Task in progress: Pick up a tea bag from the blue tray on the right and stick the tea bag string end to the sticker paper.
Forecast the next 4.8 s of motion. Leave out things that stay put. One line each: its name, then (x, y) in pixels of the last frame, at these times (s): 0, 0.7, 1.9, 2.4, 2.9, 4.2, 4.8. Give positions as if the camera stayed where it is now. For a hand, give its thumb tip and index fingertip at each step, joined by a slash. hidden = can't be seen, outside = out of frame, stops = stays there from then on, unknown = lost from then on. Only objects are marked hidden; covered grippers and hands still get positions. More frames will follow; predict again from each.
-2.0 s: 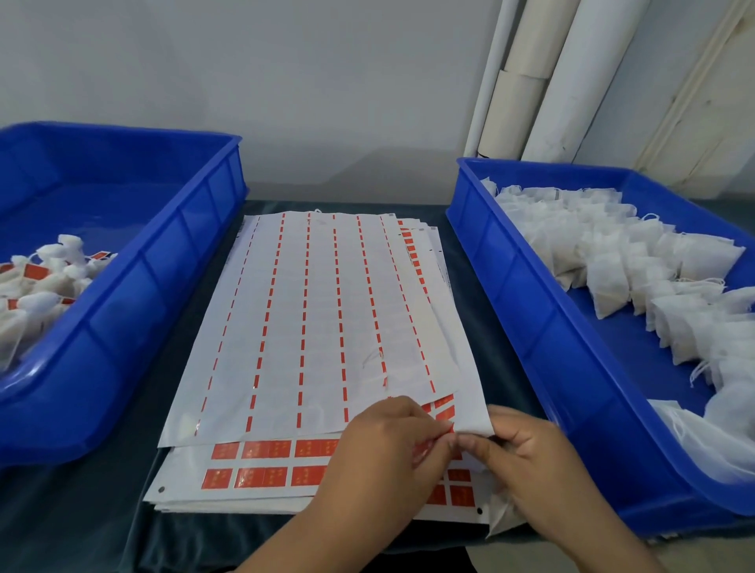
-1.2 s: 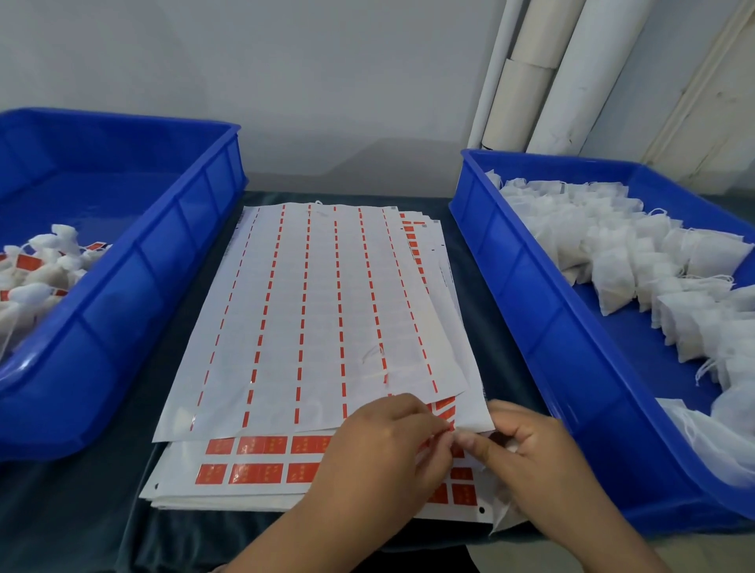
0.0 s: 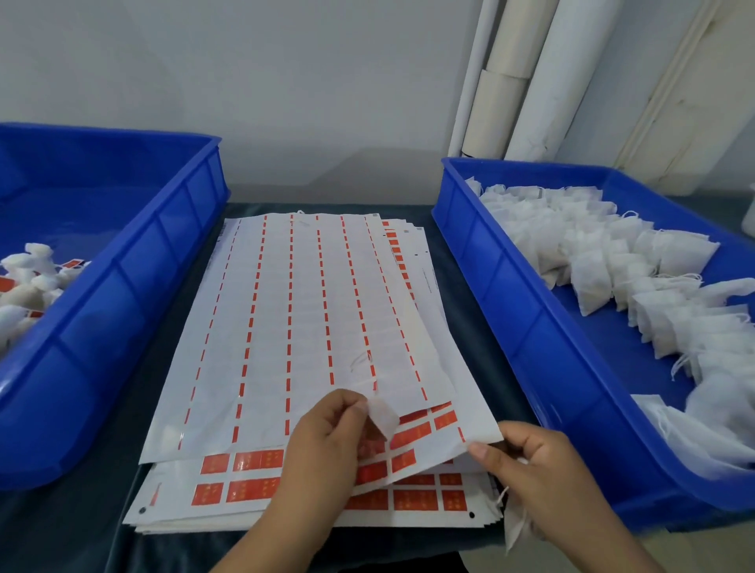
white drawstring tea bag: (516, 520) (491, 462) (317, 388) (319, 380) (337, 393) (321, 390) hidden
small red sticker with white back: (381, 415) (372, 413) (306, 325) (325, 333) (338, 334) (331, 334) hidden
white sheet with rows of red stickers: (395, 447) (335, 467) stops
left hand: (354, 389)/(370, 403) (344, 387)/(361, 401) (285, 318)/(308, 319) (294, 327)/(318, 327) (317, 344)/(341, 330) (318, 328)/(328, 331) unknown
right hand: (465, 450)/(454, 442) (475, 379)/(467, 413) (315, 320)/(293, 310) (319, 299)/(302, 297) (318, 295)/(300, 288) (317, 328)/(316, 285) unknown

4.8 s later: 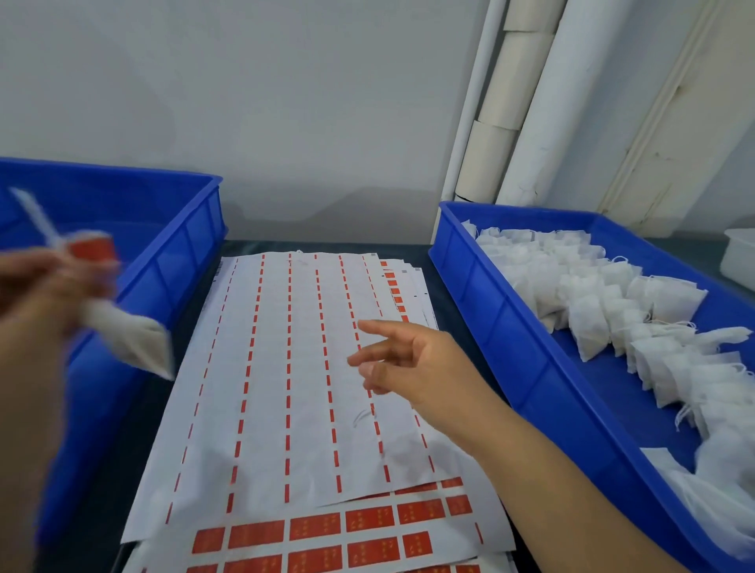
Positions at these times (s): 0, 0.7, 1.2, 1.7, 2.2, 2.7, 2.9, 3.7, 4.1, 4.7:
white drawstring tea bag: (589, 327) hidden hidden (573, 303) (400, 422) (357, 442) (345, 451) (397, 459) (373, 454) (370, 478)

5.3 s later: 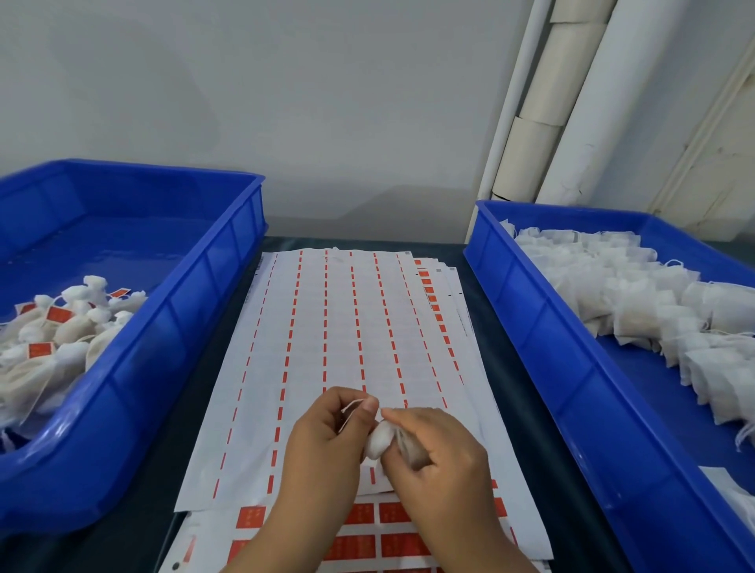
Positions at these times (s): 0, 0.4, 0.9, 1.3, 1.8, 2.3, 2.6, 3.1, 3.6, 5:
white drawstring tea bag: (399, 444) (400, 435) (403, 448) (413, 467) (420, 470) (411, 483) (413, 483) (438, 476) (449, 508) outside
white sheet with rows of red stickers: (372, 530) (372, 530) (372, 530) (372, 530) (372, 530) (372, 530) (372, 530) (372, 530) (372, 530) (339, 525)
left hand: (369, 395)/(381, 403) (373, 396)/(381, 402) (385, 418)/(357, 373) (378, 427)/(388, 426) (405, 457)/(411, 440) (393, 443)/(383, 454) (390, 428)/(386, 424) (376, 403)/(382, 376) (366, 401)/(365, 389) (464, 522)/(445, 458)
right hand: (365, 435)/(378, 406) (372, 424)/(382, 420) (383, 423)/(384, 426) (391, 441)/(375, 437) (395, 433)/(381, 444) (388, 438)/(383, 462) (391, 436)/(389, 457) (412, 463)/(411, 424) (426, 428)/(405, 446) (464, 551)/outside

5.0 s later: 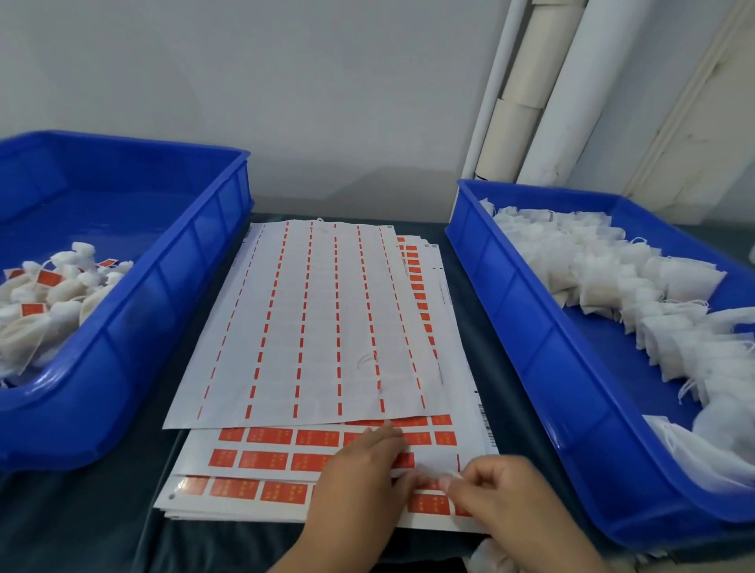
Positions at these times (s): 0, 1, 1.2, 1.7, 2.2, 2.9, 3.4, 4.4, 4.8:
white drawstring tea bag: (492, 559) (426, 523) (427, 519) (433, 512) (475, 507) (371, 404) (369, 400) (396, 408) (392, 408)
small red sticker with white back: hidden (394, 442) (395, 445) (354, 422) (339, 408) (354, 332) (367, 341) (395, 345) (384, 342)
white sheet with rows of red stickers: (319, 450) (321, 430) (309, 429) (379, 428) (359, 434) stops
left hand: (433, 458)/(418, 406) (410, 447)/(413, 439) (406, 435)/(410, 432) (342, 400)/(346, 410) (323, 388)/(329, 390) (336, 323)/(354, 328) (344, 334)/(363, 335) (376, 344)/(397, 341) (376, 350)/(396, 343)
right hand: (431, 479)/(446, 509) (397, 436)/(401, 425) (399, 436)/(407, 418) (404, 435)/(413, 420) (444, 457)/(425, 485) (354, 349)/(346, 341) (362, 321)/(354, 321) (379, 314)/(376, 307) (371, 312)/(367, 308)

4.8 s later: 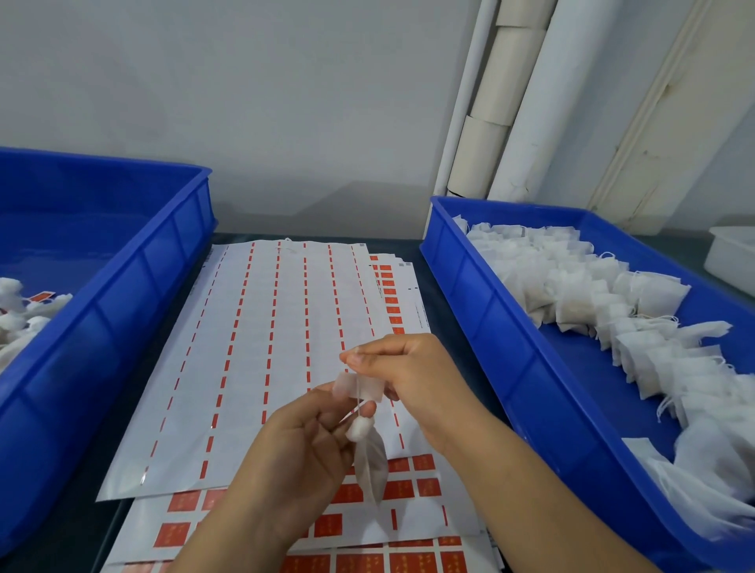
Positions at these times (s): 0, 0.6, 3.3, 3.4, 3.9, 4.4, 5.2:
white drawstring tea bag: hidden hidden (513, 288) (512, 290) (533, 268) (408, 356) (301, 463)
left hand: (350, 396)/(371, 387) (355, 385)/(373, 388) (215, 390)/(217, 372) (233, 384)/(235, 372) (253, 407)/(256, 402) (429, 337)/(420, 297) (331, 405)/(327, 429)
right hand: (343, 351)/(339, 348) (339, 348)/(334, 345) (508, 276)/(526, 274) (507, 277)/(524, 278) (549, 226)/(536, 228) (421, 279)/(422, 294) (318, 374)/(303, 395)

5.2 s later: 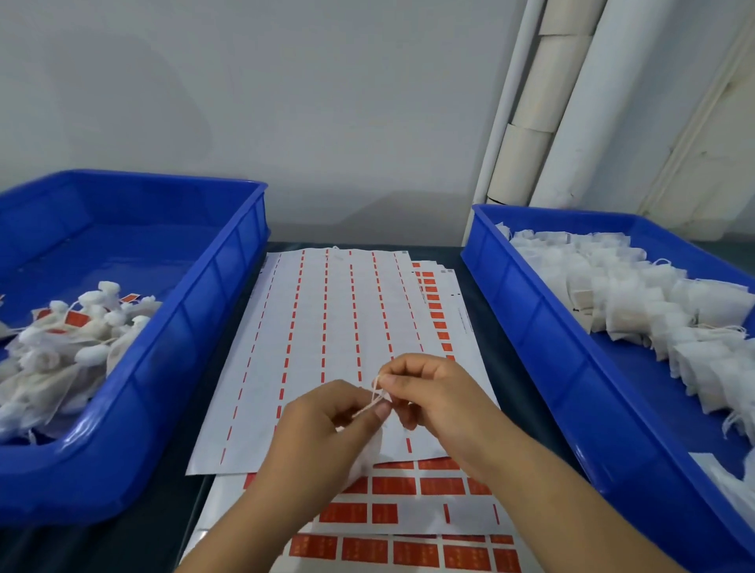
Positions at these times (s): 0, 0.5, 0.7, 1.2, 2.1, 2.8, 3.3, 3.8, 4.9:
white drawstring tea bag: (366, 451) (385, 434) (389, 440) (411, 406) (371, 434) (385, 421) (399, 453) (413, 455) (483, 544)
left hand: (390, 400)/(389, 421) (333, 351)/(349, 347) (314, 345)/(330, 340) (362, 430)/(357, 440) (357, 396)/(366, 404) (352, 395)/(359, 382) (382, 431)/(387, 418) (331, 376)/(336, 369) (410, 522)/(387, 460)
right hand: (378, 371)/(366, 389) (351, 426)/(345, 440) (357, 448)/(358, 454) (389, 379)/(377, 371) (346, 432)/(345, 423) (368, 405)/(365, 409) (374, 424)/(352, 419) (392, 430)/(375, 420) (442, 479)/(439, 493)

